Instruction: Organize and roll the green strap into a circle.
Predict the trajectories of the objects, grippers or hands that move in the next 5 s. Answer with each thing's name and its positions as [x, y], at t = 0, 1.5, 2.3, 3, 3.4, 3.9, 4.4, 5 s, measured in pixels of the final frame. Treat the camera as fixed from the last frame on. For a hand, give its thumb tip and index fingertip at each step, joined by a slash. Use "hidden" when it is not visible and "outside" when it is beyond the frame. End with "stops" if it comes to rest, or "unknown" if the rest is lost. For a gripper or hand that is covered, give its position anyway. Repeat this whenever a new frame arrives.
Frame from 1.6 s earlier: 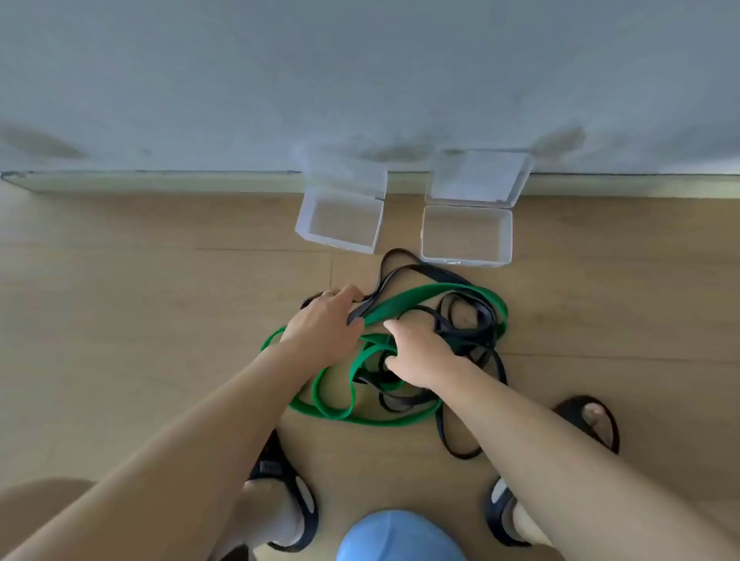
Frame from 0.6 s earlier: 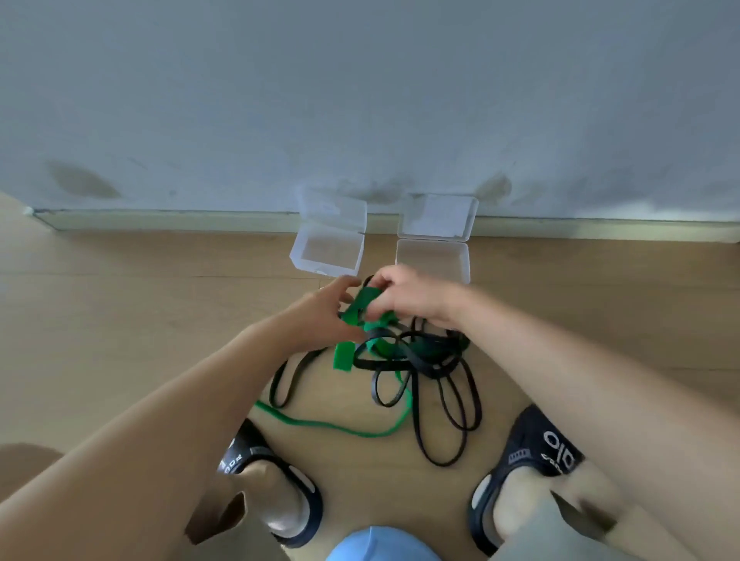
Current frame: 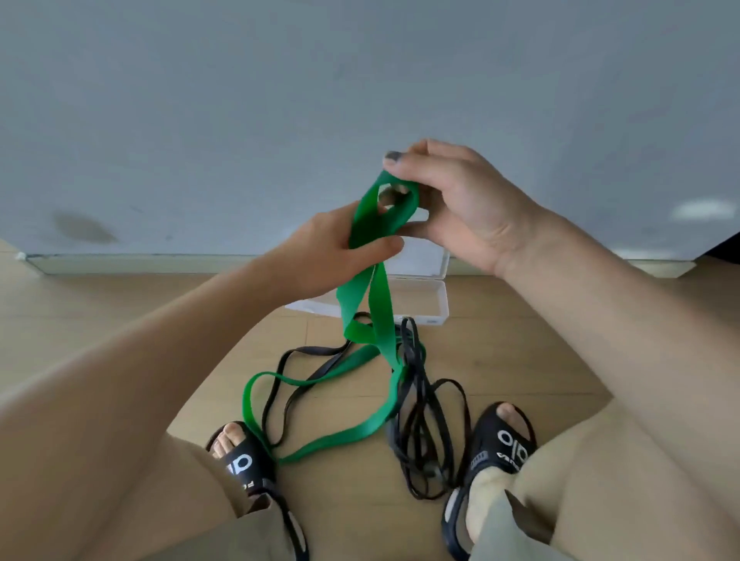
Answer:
green resistance band: [372, 318] [376, 294] [358, 290] [317, 299] [322, 305] [346, 280] [346, 328] [338, 308]
left hand: [396, 240]/[385, 239] [385, 239]/[365, 233] [366, 218]/[356, 210] [373, 215]/[350, 206] [354, 229]/[346, 216] [369, 227]/[365, 229] [367, 250]/[359, 242] [373, 262]/[366, 240]
right hand: [382, 169]/[407, 177] [400, 186]/[413, 167] [401, 151]/[410, 138] [431, 199]/[416, 184] [365, 189]/[366, 194] [457, 143]/[459, 134] [357, 213]/[371, 246] [364, 269]/[371, 249]

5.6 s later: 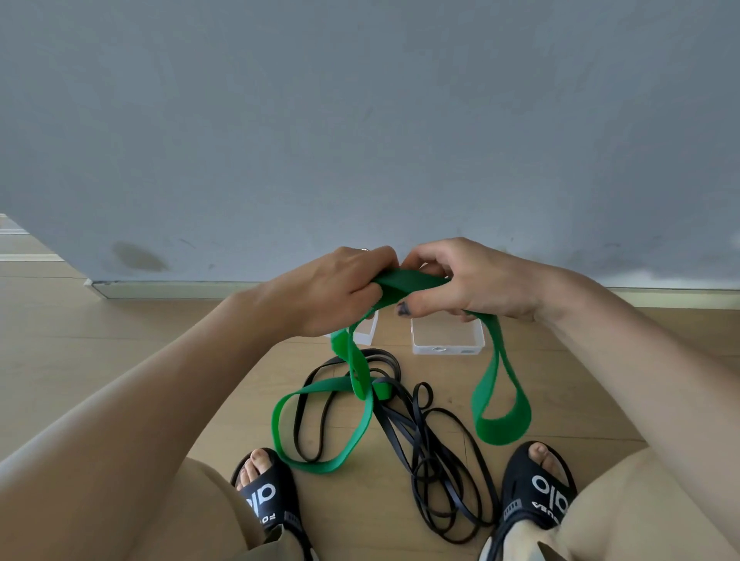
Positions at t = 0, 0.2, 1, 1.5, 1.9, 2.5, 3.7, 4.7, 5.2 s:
green resistance band: [361, 335] [371, 323] [391, 287] [385, 234] [366, 324] [422, 276] [422, 271] [439, 214] [434, 211]
left hand: [368, 285]/[383, 285] [373, 288]/[386, 285] [394, 306]/[412, 255] [372, 237]/[382, 240] [374, 275]/[379, 266] [386, 294]/[401, 276] [402, 258]/[405, 256] [396, 251]/[409, 225] [389, 238]/[377, 241]
right hand: [398, 311]/[401, 292] [403, 308]/[401, 301] [429, 201]/[446, 222] [444, 250]/[430, 253] [385, 245]/[417, 272] [478, 159]/[499, 188] [430, 274]/[404, 267] [453, 185]/[490, 204] [482, 152]/[513, 177]

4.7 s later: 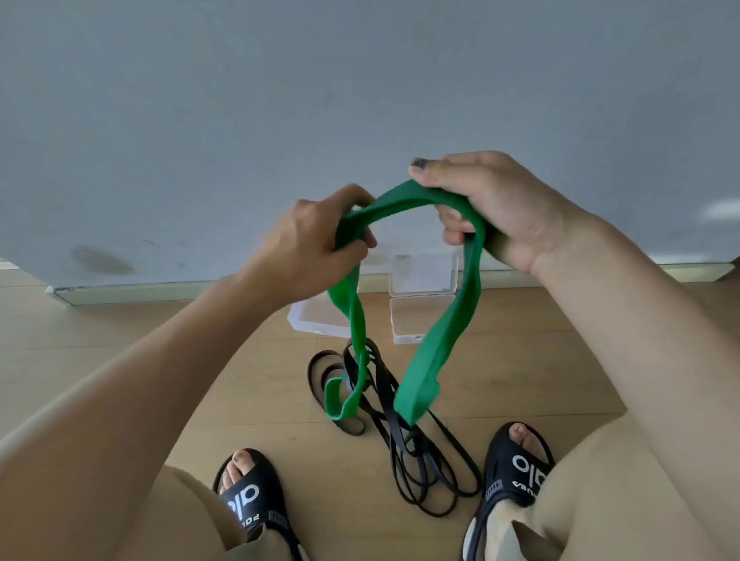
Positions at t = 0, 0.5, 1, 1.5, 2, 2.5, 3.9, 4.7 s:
green resistance band: [399, 202] [392, 200] [417, 183] [420, 164] [416, 165] [394, 235] [431, 214] [408, 255]
bundle of black resistance bands: [395, 428] [395, 428] [395, 428] [395, 428] [395, 428] [395, 428] [394, 410] [386, 412]
left hand: [358, 243]/[371, 215] [350, 230]/[337, 234] [385, 236]/[395, 242] [372, 243]/[387, 255] [404, 262]/[401, 268] [372, 234]/[372, 240] [379, 200]/[387, 192] [351, 215]/[385, 215]
right hand: [410, 172]/[447, 190] [436, 135]/[468, 161] [438, 120]/[463, 165] [438, 127]/[461, 171] [423, 137]/[449, 182] [394, 201]/[381, 260] [405, 144]/[406, 213] [409, 233]/[395, 287]

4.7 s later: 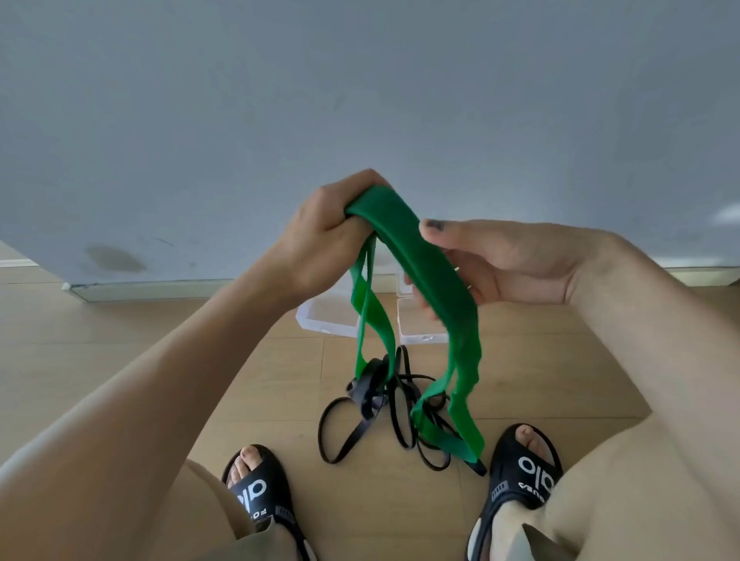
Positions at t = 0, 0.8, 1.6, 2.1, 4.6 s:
green resistance band: [416, 254] [329, 267] [275, 275] [324, 310] [287, 330]
bundle of black resistance bands: [393, 407] [384, 418] [407, 415] [418, 353] [407, 338]
left hand: [361, 216]/[394, 216] [330, 181]/[330, 205] [265, 166]/[270, 180] [312, 265]/[303, 273] [306, 274]/[305, 283]
right hand: [418, 233]/[403, 286] [362, 351]/[354, 352] [367, 384]/[370, 361] [374, 249]/[369, 245] [410, 297]/[375, 259]

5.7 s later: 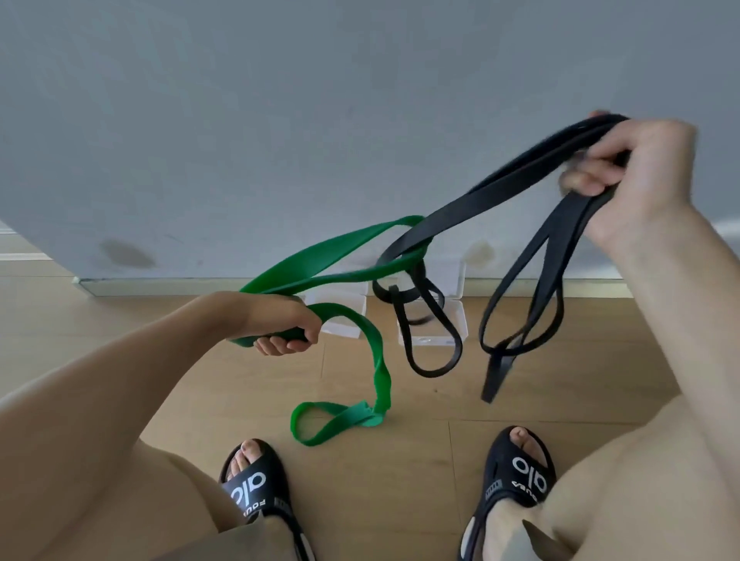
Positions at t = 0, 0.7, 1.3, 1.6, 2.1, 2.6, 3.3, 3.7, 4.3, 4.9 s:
green resistance band: [324, 310] [353, 396] [346, 379] [391, 371] [375, 379] [404, 397] [361, 343] [352, 356] [388, 310] [415, 259]
bundle of black resistance bands: [526, 197] [458, 226] [541, 197] [470, 247] [476, 213] [454, 211] [452, 342] [453, 401] [445, 404] [445, 404]
left hand: [311, 337]/[290, 343] [345, 433]/[329, 427] [325, 414]/[311, 410] [363, 370]/[335, 359] [356, 382]/[342, 378] [397, 402]/[381, 395] [338, 319]/[316, 331] [340, 301]/[324, 311] [362, 287]/[359, 287] [365, 282]/[373, 279]
right hand: [587, 161]/[593, 132] [470, 202]/[452, 143] [577, 168]/[594, 130] [493, 233]/[472, 192] [497, 160]/[517, 124] [463, 184]/[469, 115] [462, 301]/[433, 290] [468, 394]/[446, 370] [381, 303]/[378, 273] [404, 281]/[394, 244]

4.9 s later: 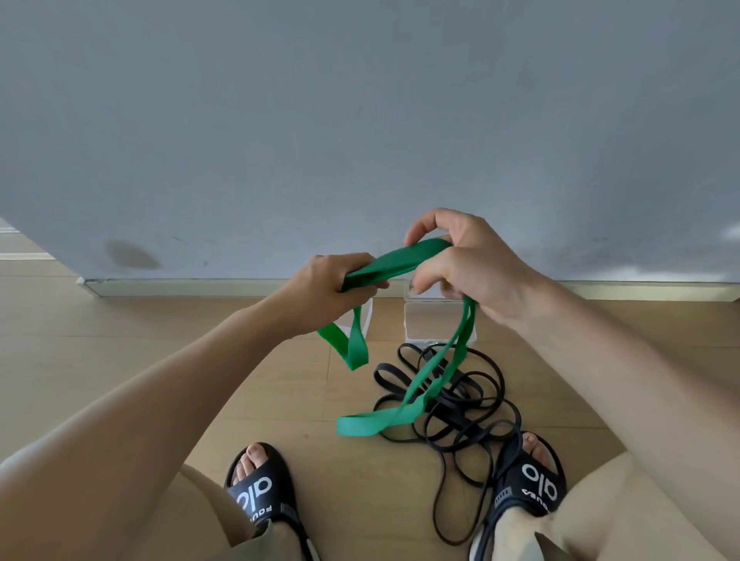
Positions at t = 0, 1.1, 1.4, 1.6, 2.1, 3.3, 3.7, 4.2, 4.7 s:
green resistance band: [428, 266] [462, 325] [472, 331] [478, 326] [474, 313] [470, 327] [456, 352] [444, 339] [409, 344]
left hand: [375, 288]/[383, 285] [355, 359]/[367, 311] [368, 347]/[365, 305] [366, 356]/[378, 333] [301, 268]/[299, 274] [327, 346]/[340, 282] [394, 319]/[401, 299] [363, 312]/[377, 293] [373, 314]/[356, 302]
right hand: [417, 289]/[407, 250] [430, 217]/[447, 236] [428, 214]/[449, 236] [434, 209]/[460, 233] [456, 211]/[467, 232] [419, 252]/[426, 267] [398, 267]/[416, 290] [406, 300]/[424, 328] [368, 276]/[378, 300]

